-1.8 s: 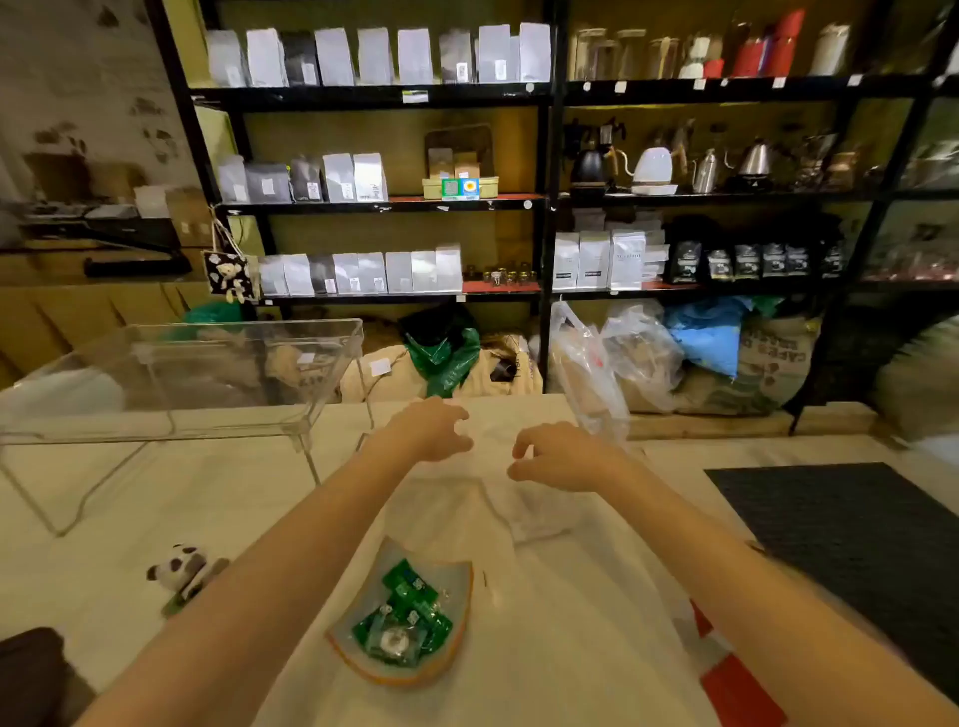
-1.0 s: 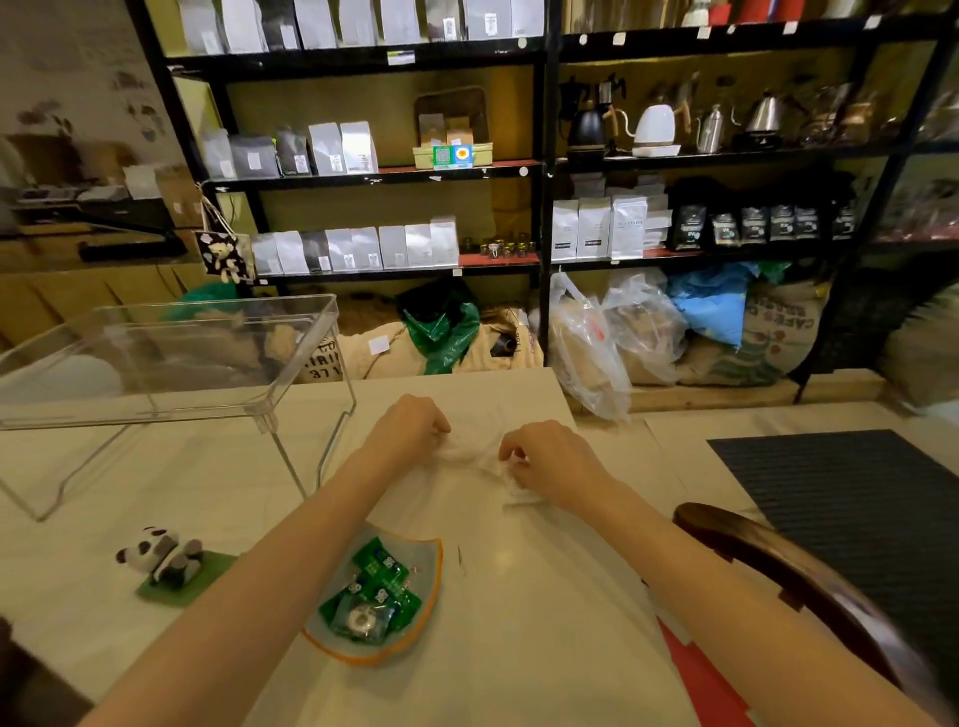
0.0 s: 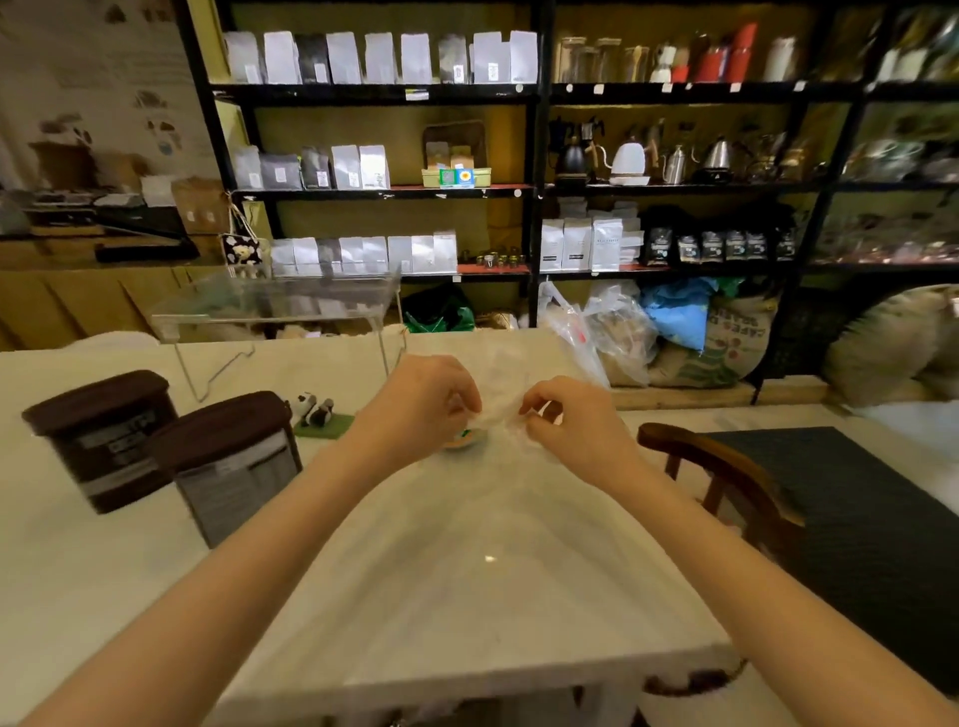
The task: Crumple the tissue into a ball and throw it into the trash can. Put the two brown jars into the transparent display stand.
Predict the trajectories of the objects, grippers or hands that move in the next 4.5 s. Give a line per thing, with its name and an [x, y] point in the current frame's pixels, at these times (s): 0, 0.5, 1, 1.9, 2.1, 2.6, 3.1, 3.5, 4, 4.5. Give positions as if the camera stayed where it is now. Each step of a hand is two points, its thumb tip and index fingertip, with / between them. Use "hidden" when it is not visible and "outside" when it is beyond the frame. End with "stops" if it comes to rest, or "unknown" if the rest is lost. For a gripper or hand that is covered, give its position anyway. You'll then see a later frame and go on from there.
white tissue: [499, 420] outside outside outside outside outside outside hidden hidden hidden
brown cocoa jar: [232, 468] [232, 468] [232, 468] [232, 468] [232, 468] [232, 468] [232, 468] [232, 468] [255, 464] [269, 468]
left hand: [466, 409]/[480, 406] outside outside outside outside outside outside [215, 674]/[232, 613] [211, 527]/[171, 427] [209, 518]/[213, 432]
right hand: [529, 416]/[516, 411] outside outside outside outside outside outside [251, 679]/[264, 639] [258, 486]/[287, 415] [261, 465]/[264, 424]

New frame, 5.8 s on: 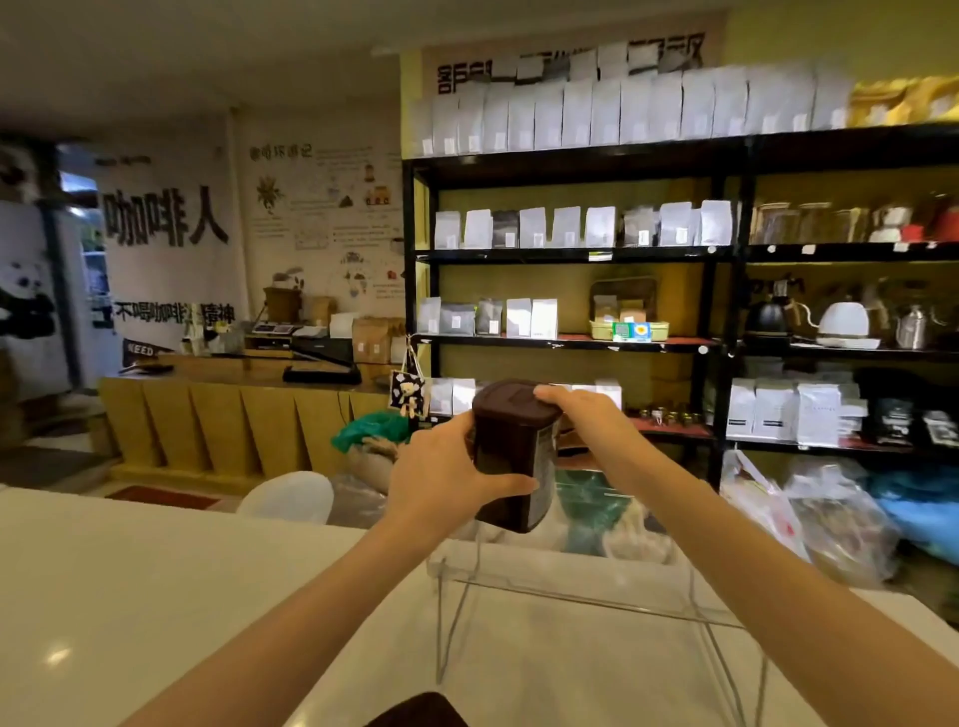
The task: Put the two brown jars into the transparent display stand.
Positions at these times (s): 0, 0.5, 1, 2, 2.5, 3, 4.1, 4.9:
brown cocoa jar: [515, 454] [494, 462] [492, 457] stops
brown cocoa jar: [417, 712] [417, 712] [417, 712] [417, 712] [417, 712] outside [545, 483] [561, 471]
left hand: [537, 482]/[505, 425] [514, 481]/[486, 439] [510, 469]/[481, 432] [466, 505]/[465, 500] outside/[365, 649] outside [568, 484]/[530, 442] [590, 474]/[554, 446]
right hand: [532, 389]/[530, 410] [510, 406]/[514, 418] [511, 404]/[509, 414] [513, 458]/[508, 462] [464, 664]/[457, 663] [460, 719]/[442, 721] [594, 406]/[575, 433] [587, 418]/[579, 429]

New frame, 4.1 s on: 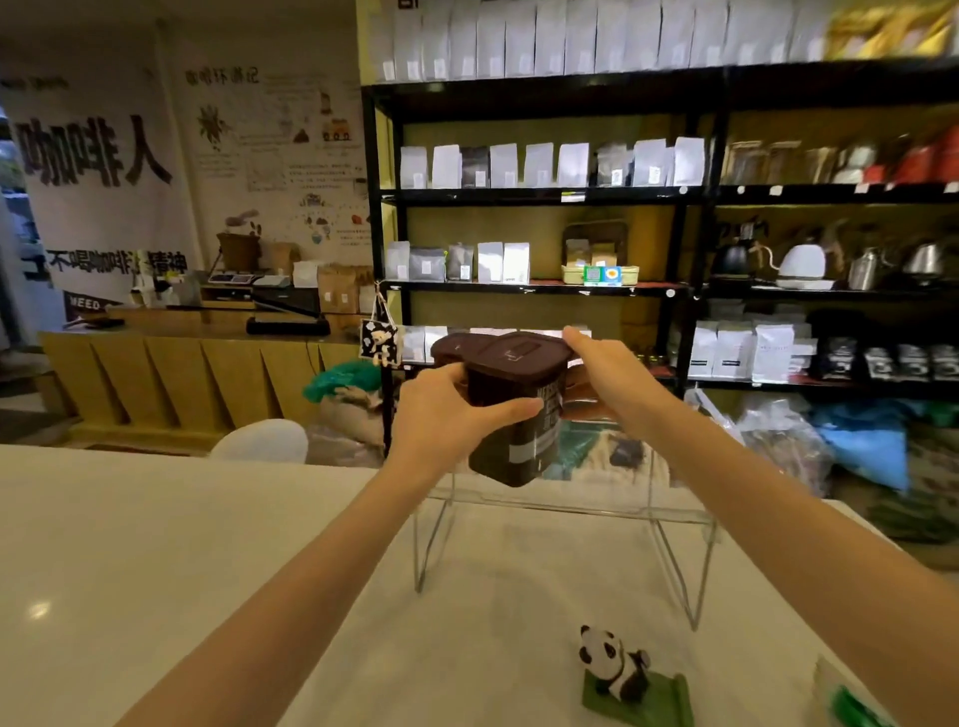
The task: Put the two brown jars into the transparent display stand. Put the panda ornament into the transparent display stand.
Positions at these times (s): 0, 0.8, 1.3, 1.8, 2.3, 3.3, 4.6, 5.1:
brown cocoa jar: [517, 408] [532, 399] [533, 392] stops
panda ornament on green base: [626, 675] [626, 675] [626, 675] [626, 675] [626, 675] [620, 666] [636, 389] [624, 402]
left hand: [538, 400]/[502, 364] [560, 397]/[525, 373] [558, 387]/[521, 368] [556, 393]/[520, 384] [581, 438]/[556, 402] [626, 702]/[615, 644] [648, 386]/[634, 362] [631, 395]/[616, 372]
right hand: [564, 330]/[546, 358] [558, 346]/[550, 359] [558, 335]/[544, 349] [576, 351]/[568, 373] [649, 543]/[629, 521] [668, 723]/[656, 665] [678, 415]/[664, 392] [656, 419]/[650, 407]

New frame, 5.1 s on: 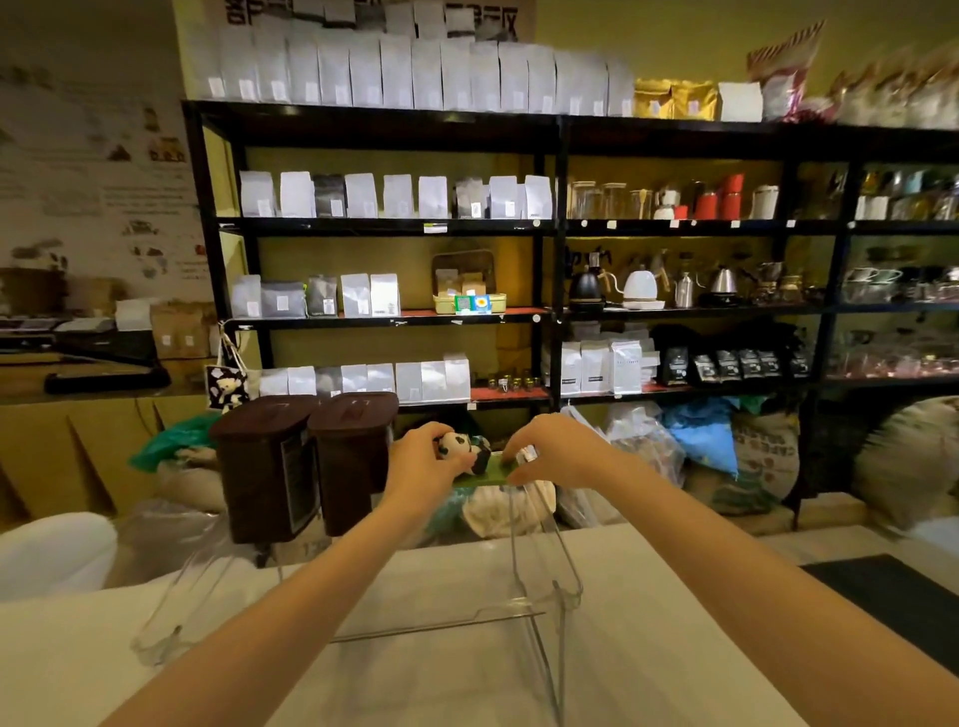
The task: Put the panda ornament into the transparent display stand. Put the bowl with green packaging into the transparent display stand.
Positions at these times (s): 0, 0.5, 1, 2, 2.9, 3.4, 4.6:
bowl with green packets: outside outside outside outside outside [684, 610] [491, 500]
left hand: [473, 451]/[459, 424] [474, 458]/[459, 436] [475, 459]/[456, 437] [662, 555]/[648, 481] outside/[695, 726] outside/[656, 559] [487, 548]/[481, 486]
right hand: [503, 475]/[498, 459] [508, 473]/[505, 471] [512, 474]/[506, 470] [732, 685]/[705, 599] outside outside/[751, 580] [510, 532]/[518, 465]

